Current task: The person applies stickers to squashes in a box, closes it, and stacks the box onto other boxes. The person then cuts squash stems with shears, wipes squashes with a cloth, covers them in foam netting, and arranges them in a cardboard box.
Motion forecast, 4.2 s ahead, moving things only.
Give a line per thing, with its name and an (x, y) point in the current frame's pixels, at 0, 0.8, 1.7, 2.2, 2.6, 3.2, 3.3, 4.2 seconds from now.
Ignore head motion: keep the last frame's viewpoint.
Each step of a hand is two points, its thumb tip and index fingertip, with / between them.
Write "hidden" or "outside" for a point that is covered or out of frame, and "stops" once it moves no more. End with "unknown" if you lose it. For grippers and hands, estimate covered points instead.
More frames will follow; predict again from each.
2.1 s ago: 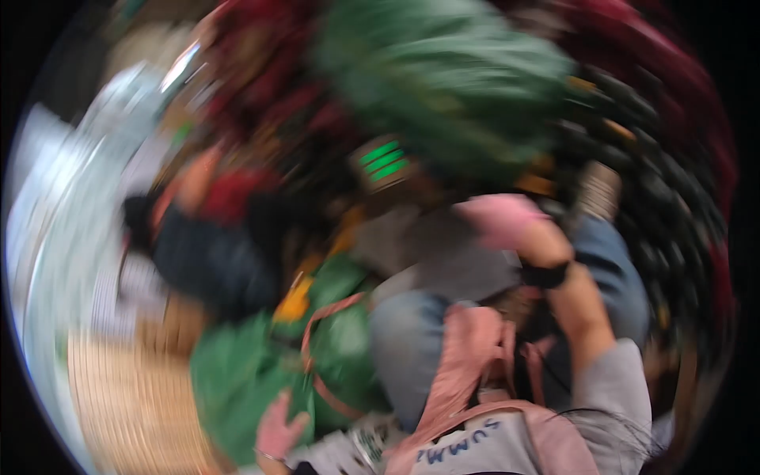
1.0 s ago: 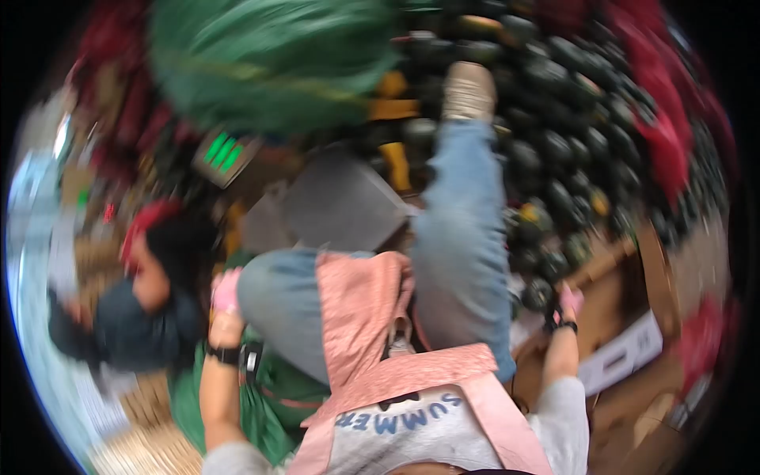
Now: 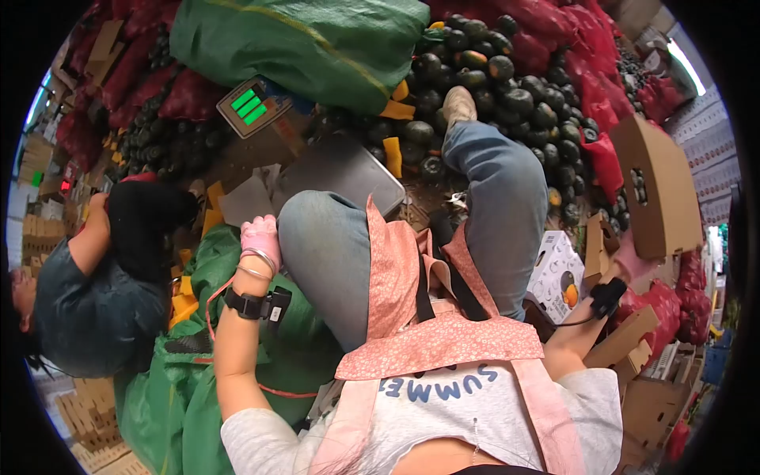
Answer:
open cardboard box: (655, 186) (325, 141) (334, 177) stops
dark green squash: hidden hidden hidden (337, 265) (340, 249) (339, 225) (338, 225) (340, 233)
small green squash with yellow spot: hidden hidden hidden (372, 138) hidden hidden hidden (407, 127)
left hand: (273, 243)/(269, 228) (322, 204)/(327, 185) (359, 194)/(358, 187) (340, 146)/(358, 151) (340, 161)/(335, 162) (343, 159)/(325, 160) (343, 160)/(325, 161) (359, 145)/(348, 134)
right hand: (640, 221)/(655, 228) (410, 73)/(412, 49) (427, 185)/(424, 161) (393, 143)/(387, 138) (366, 161)/(358, 152) (387, 178)/(365, 158) (385, 180)/(367, 162) (438, 131)/(397, 128)

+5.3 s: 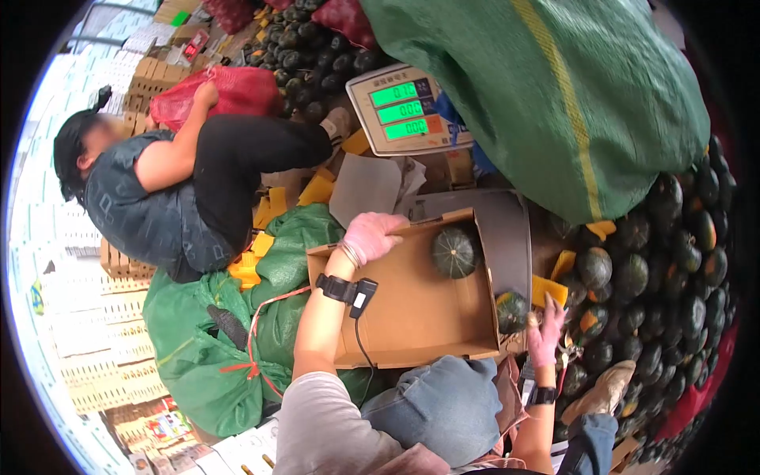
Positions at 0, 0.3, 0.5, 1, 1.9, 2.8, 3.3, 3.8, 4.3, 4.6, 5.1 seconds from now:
open cardboard box: (406, 291) (404, 291) (406, 291) (428, 287) (452, 266) stops
small green squash with yellow spot: (509, 312) (509, 312) (509, 312) (498, 304) (476, 288) (459, 294) (456, 293) stops
green squash with orange patch: (594, 267) (594, 267) (594, 267) (594, 267) (594, 267) (601, 310) (509, 313) (503, 310) (509, 312) stops
striped green squash: (567, 227) (567, 227) (567, 227) (567, 227) (567, 227) (567, 227) (567, 227) (572, 236) (578, 246) (539, 294) (515, 313)
left hand: (401, 240)/(402, 222) (400, 243)/(401, 225) (400, 242)/(401, 225) (427, 233)/(428, 219) (471, 270)/(473, 259) (476, 287)/(475, 280) (502, 308)/(511, 280) (499, 308)/(507, 287) (521, 288)/(520, 257) (514, 263)/(546, 262) (507, 261)/(545, 284)
right hand: (529, 315)/(549, 294) (564, 321)/(594, 301) (530, 326)/(568, 291) (506, 333)/(519, 303) (477, 323)/(486, 284) (630, 312)/(609, 287) (495, 338)/(534, 292) (545, 247)/(545, 234) (562, 261)/(582, 241) (556, 357)/(570, 343) (567, 365)/(574, 365)

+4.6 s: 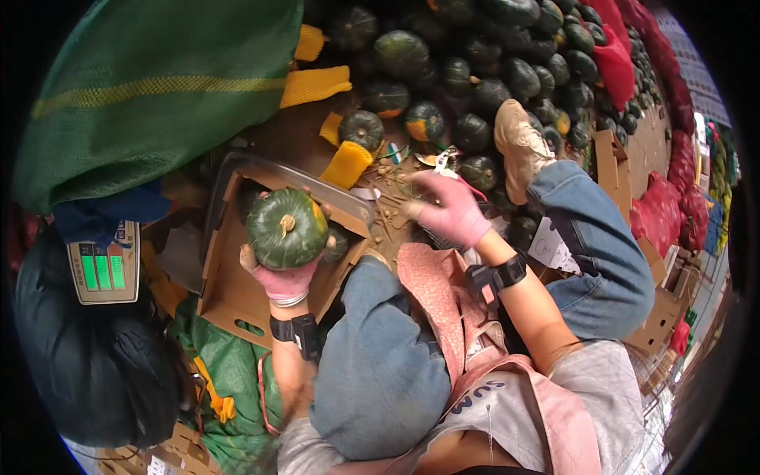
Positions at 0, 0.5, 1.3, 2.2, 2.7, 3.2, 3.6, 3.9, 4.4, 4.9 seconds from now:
striped green squash: (286, 228) (293, 266) (363, 272) (319, 227) (299, 214) (295, 203) (314, 185) (306, 194) (249, 252) (248, 250)
red-handled pruning shears: (446, 164) (446, 168) (383, 163) (403, 166) (364, 197) (370, 203) (381, 172) (365, 166) (461, 52) (433, 81)
left hand: (235, 249)/(270, 190) (239, 247)/(288, 209) (329, 275)/(383, 211) (263, 229)/(321, 181) (241, 219)/(295, 169) (291, 238)/(268, 166) (306, 206)/(287, 153) (254, 197)/(298, 163) (269, 250)/(230, 240) (245, 259)/(234, 250)
right hand: (408, 211)/(409, 181) (453, 176)/(460, 168) (409, 245)/(380, 176) (396, 225)/(389, 165) (403, 216)/(391, 161) (397, 238)/(400, 186) (408, 195)/(412, 169) (393, 172)/(398, 163) (449, 78)/(475, 71) (408, 103)/(425, 97)

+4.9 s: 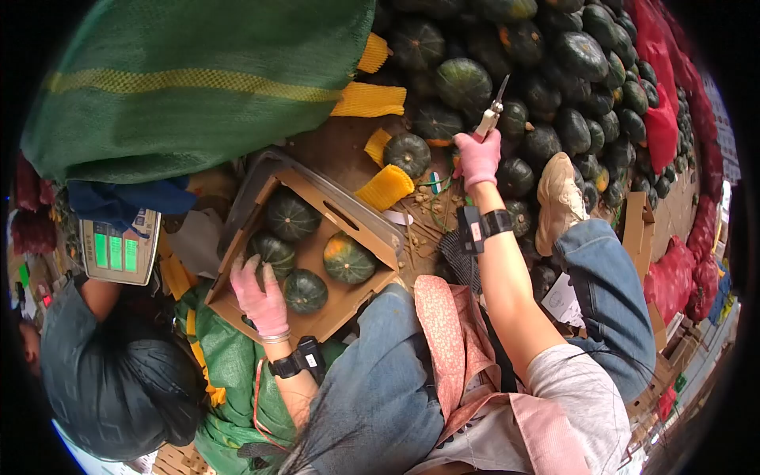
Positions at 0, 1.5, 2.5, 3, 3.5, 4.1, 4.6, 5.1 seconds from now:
green squash with large orange patch: (436, 123) (366, 193) (368, 187) (356, 192) (380, 174) (362, 197) (252, 239) (232, 226)
red-handled pruning shears: (489, 118) (436, 217) (428, 196) (432, 197) (395, 240) hidden hidden hidden
blue cloth: (128, 199) (128, 199) (128, 199) (128, 199) (128, 199) (128, 199) (121, 187) (96, 259)
left hand: (266, 267)/(256, 256) (302, 214)/(340, 174) (312, 216)/(350, 182) (250, 233)/(324, 187) (270, 207)/(327, 173) (234, 283)/(267, 198) (185, 315)/(193, 252) (174, 289)/(169, 238)
right hand: (460, 136)/(477, 133) (437, 256)/(456, 208) (436, 213)/(448, 205) (429, 197)/(446, 167) (385, 189)/(381, 141) (303, 149)/(304, 144) (169, 189)/(177, 154) (203, 317)/(189, 305)

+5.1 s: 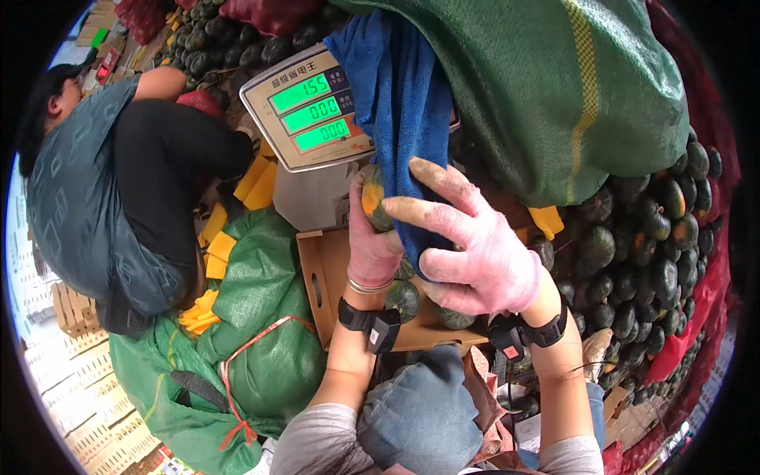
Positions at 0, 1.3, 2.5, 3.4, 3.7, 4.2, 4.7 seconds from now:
green squash with large orange patch: (380, 198) (409, 214) (420, 195) (447, 227) (453, 230) (419, 216) (445, 243)
blue cloth: (404, 119) (406, 93) (404, 93) (386, 105) (395, 106) (400, 117) (397, 111)
left hand: (403, 228)/(387, 169) (453, 231)/(402, 175) (434, 219)/(417, 162) (493, 286)/(430, 189) (489, 279)/(431, 183) (449, 274)/(390, 169) (472, 296)/(427, 186)
right hand: (433, 282)/(441, 265) (433, 197)/(430, 152) (455, 218)/(464, 141) (504, 212)/(477, 130) (539, 192)/(484, 165) (511, 242)/(486, 218) (437, 207)/(415, 192)

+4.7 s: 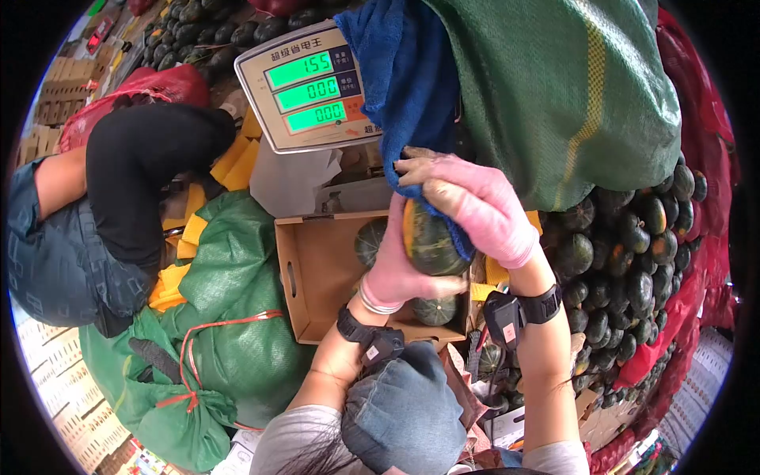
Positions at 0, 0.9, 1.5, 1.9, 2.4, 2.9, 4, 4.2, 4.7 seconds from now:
green squash with large orange patch: (436, 235) (453, 249) (458, 247) (442, 226) (443, 230) (421, 221) (359, 177) (380, 205) (387, 212)
blue cloth: (406, 95) (411, 97) (412, 106) (428, 111) (421, 108) (414, 99) (405, 119) (406, 100) (402, 94)
left hand: (462, 291)/(421, 176) (454, 303)/(456, 201) (472, 298)/(454, 191) (468, 274)/(422, 174) (462, 259)/(421, 177) (398, 258)/(430, 190) (329, 202)/(381, 156) (353, 232)/(399, 192) (385, 251)/(391, 177)
right hand: (436, 197)/(412, 180) (483, 204)/(456, 195) (487, 210)/(455, 187) (517, 224)/(507, 209) (467, 235)/(471, 226) (456, 174)/(454, 177) (387, 258)/(397, 214) (431, 198)/(423, 167) (427, 180)/(410, 145)

